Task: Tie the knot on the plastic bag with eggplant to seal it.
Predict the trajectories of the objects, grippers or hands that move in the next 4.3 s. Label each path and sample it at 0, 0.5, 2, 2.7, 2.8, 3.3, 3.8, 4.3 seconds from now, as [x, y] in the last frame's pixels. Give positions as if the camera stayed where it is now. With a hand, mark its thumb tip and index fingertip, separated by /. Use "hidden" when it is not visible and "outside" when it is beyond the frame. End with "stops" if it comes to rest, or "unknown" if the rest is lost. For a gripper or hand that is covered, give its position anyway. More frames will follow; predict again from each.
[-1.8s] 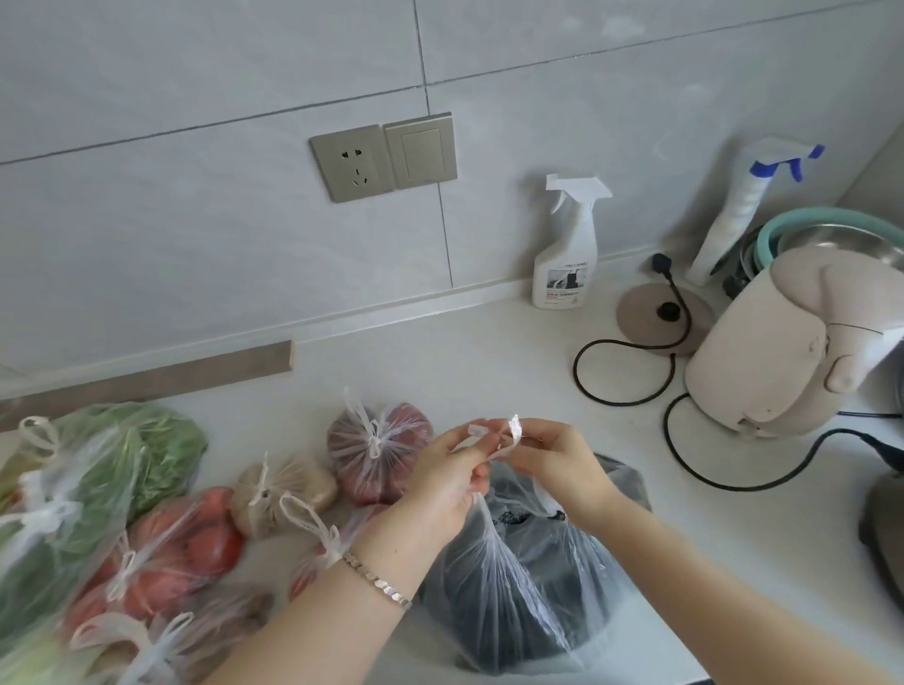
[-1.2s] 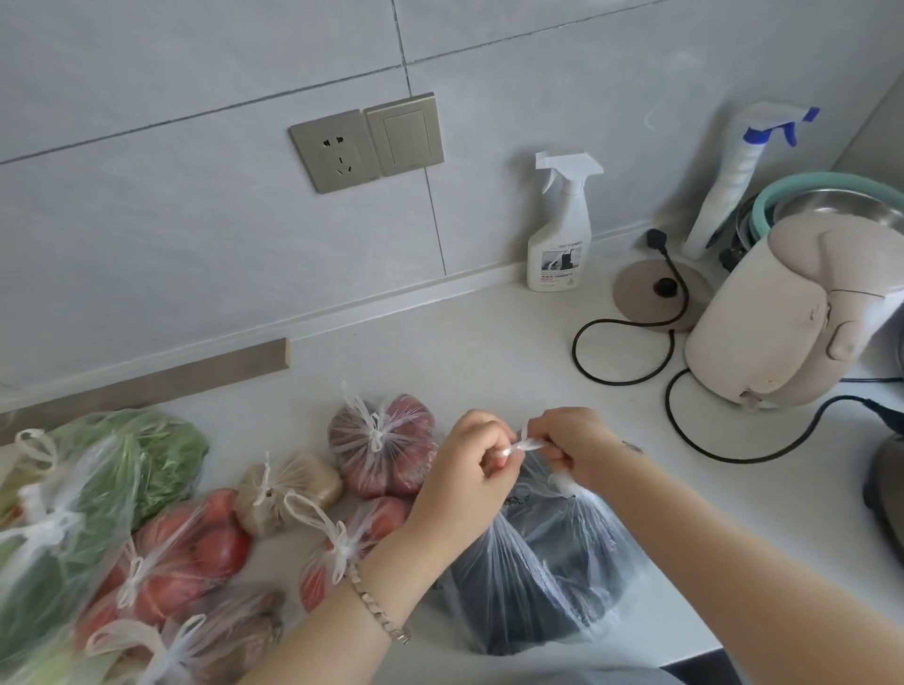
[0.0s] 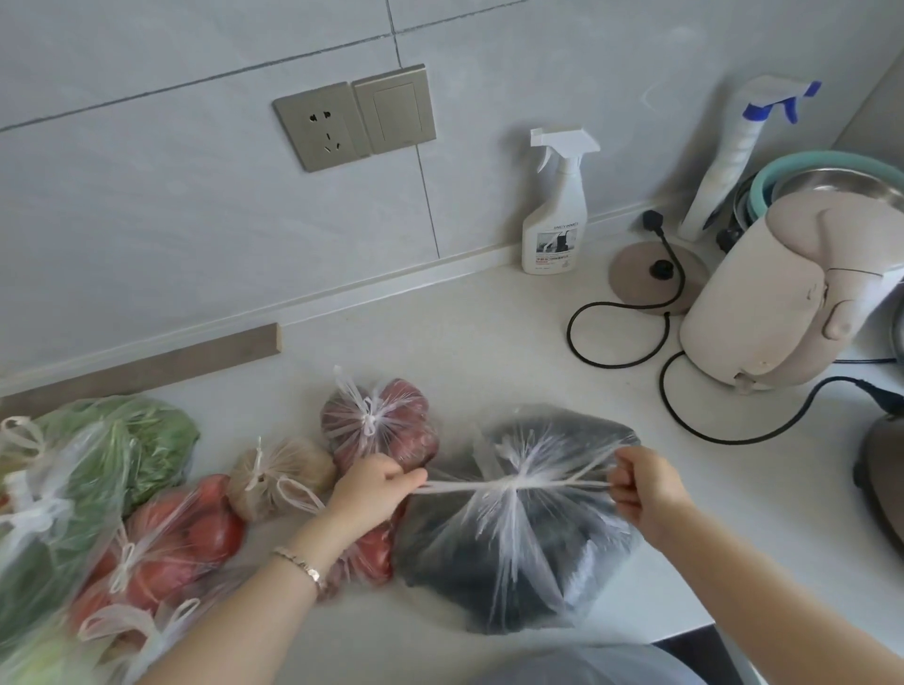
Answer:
bag of dark eggplants: [517, 523] [529, 520] [539, 530] [533, 527] stops
left hand: [426, 467]/[395, 497] [511, 497]/[501, 442] [525, 432]/[533, 444] [560, 405]/[540, 429] [565, 409]/[555, 424] [515, 464]/[523, 459] [513, 463]/[520, 472] [515, 465]/[518, 477]
right hand: [615, 460]/[636, 464] [527, 495]/[517, 454] [527, 464]/[523, 481] [515, 477]/[520, 499] [504, 478]/[527, 505] [517, 451]/[513, 476] [514, 479]/[508, 457] [520, 479]/[511, 466]

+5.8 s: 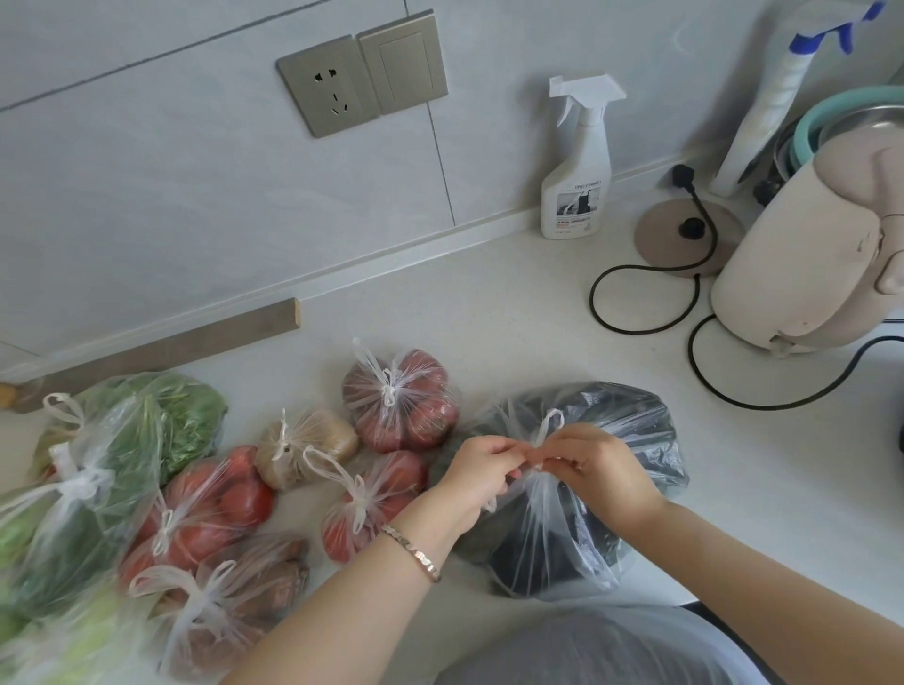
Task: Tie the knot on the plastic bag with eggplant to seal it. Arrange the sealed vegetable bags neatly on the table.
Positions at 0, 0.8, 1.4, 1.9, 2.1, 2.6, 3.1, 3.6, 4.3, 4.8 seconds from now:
bag of dark eggplants: [561, 490] [556, 491] [471, 474] stops
bag of dark green cucumbers: [78, 520] [78, 520] [78, 520] [78, 520] [74, 521] [69, 497] outside outside [11, 454] [11, 454]
bag of green beans and red chilies: [144, 421] [144, 421] [144, 421] [144, 421] [144, 421] [144, 421] [144, 421] [144, 421] [131, 440] [47, 477]
left hand: [529, 444]/[541, 451] [505, 434]/[501, 448] [169, 472]/[181, 491] outside outside outside outside outside [65, 458]/[81, 407] [4, 449]/outside
right hand: [539, 470]/[530, 461] [535, 461]/[545, 467] [238, 454]/[247, 454] [43, 494]/[103, 481] [30, 490]/[85, 495] [36, 455]/[43, 457] outside outside [50, 584]/[111, 587] [91, 591]/[111, 581]

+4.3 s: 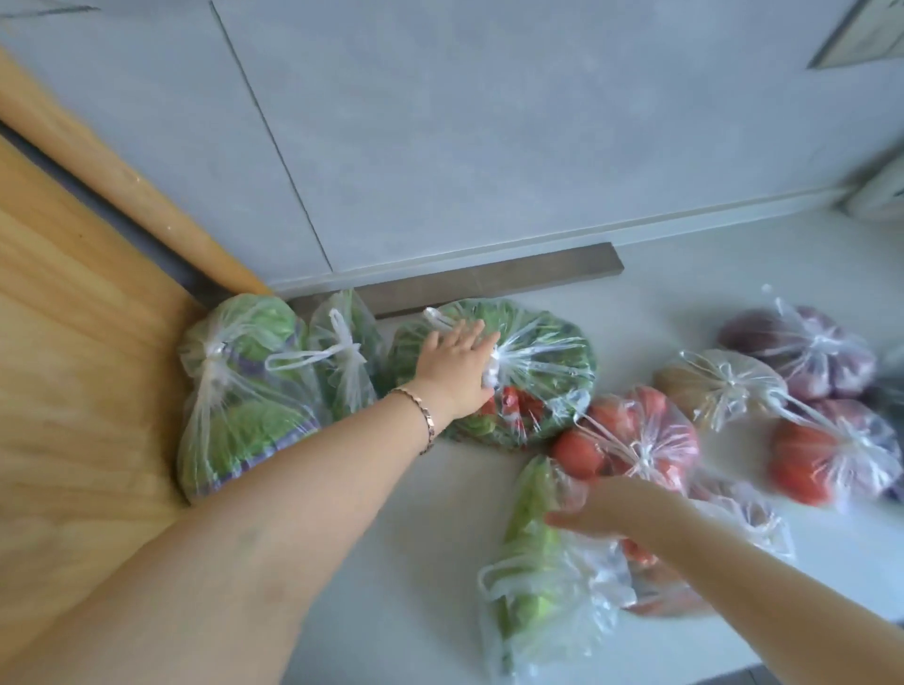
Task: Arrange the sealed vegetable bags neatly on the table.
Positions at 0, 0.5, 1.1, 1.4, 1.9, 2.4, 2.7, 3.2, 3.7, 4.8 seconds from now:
bag of green beans and red chilies: [497, 371] [496, 400] outside outside [278, 679] outside [260, 606] stops
bag with pale green gourd: [540, 565] [546, 572] [511, 640] [406, 673] [404, 602] [384, 596] [397, 585] stops
larger bag of tomatoes: [629, 441] [629, 441] [629, 441] [629, 441] [629, 441] [629, 441] [629, 441] [625, 451] [517, 451] [400, 319]
bag of orange-brown root vegetables: [706, 551] [706, 551] [706, 551] [706, 551] [706, 551] [706, 551] [706, 551] [688, 568] [681, 496] [493, 321]
left hand: [495, 380]/[494, 326] [524, 356]/[504, 358] [352, 625]/[310, 679] outside [257, 634]/[231, 649] [298, 570]/[268, 568] [491, 476]/[479, 447] [651, 489]/[646, 433] [517, 399]/[523, 409] [463, 321]/[445, 290]
right hand: [544, 515]/[590, 523] [582, 525]/[576, 517] [505, 567]/[495, 579] [399, 581]/[386, 590] [395, 537]/[424, 509] [375, 554]/[382, 550] [555, 514]/[571, 517] [713, 541]/[705, 521] [668, 441]/[687, 449] [566, 323]/[559, 315]

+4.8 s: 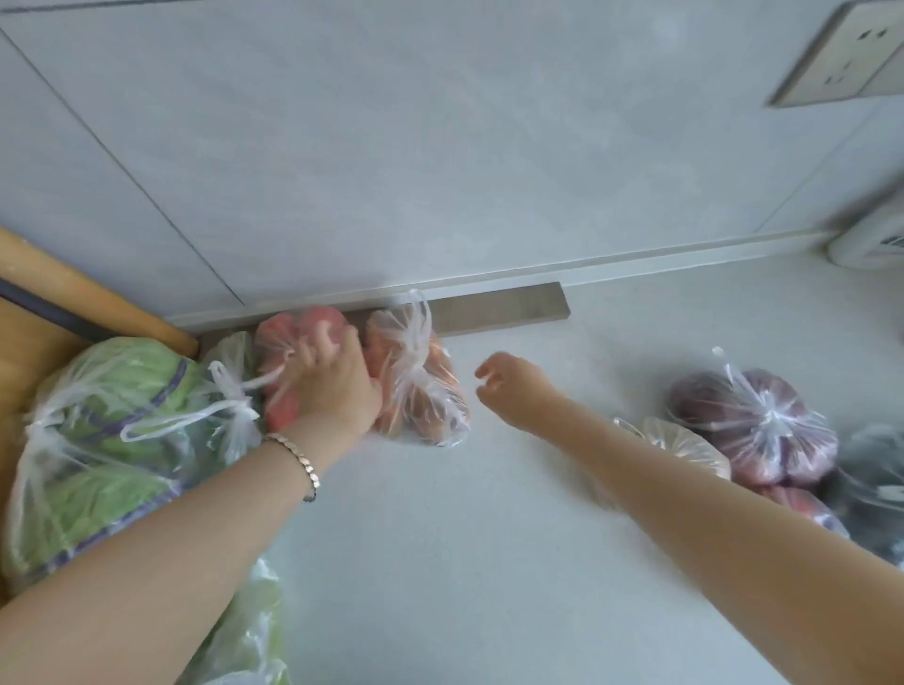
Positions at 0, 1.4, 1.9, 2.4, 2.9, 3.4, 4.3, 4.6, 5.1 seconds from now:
bag of dark eggplants: [869, 487] [869, 487] [869, 487] [869, 487] [869, 487] [868, 500] [867, 523] [844, 519] [746, 558]
bag with pale green gourd: [247, 633] [247, 633] [247, 633] [247, 633] outside outside [260, 630] stops
small bag of potatoes: [671, 455] [501, 353] [498, 361] stops
bag of red onions: [753, 424] [572, 361] [571, 355] [584, 357] stops
smaller bag of tomatoes: [802, 511] [802, 511] [802, 511] [771, 562] [611, 572] [313, 547] [340, 547] stops
left hand: [364, 378]/[346, 341] [491, 335]/[497, 339] [499, 344]/[501, 350] [530, 507]/[523, 452] [295, 681]/[267, 583] outside/[238, 598] [688, 511]/[672, 509] [694, 513]/[681, 517] [547, 526]/[541, 519]
right hand: [479, 386]/[477, 373] [590, 328]/[597, 343] [588, 335]/[586, 337] [734, 532]/[763, 503] [591, 566]/[609, 567] [306, 526]/[295, 496] outside outside [892, 570]/[852, 559]

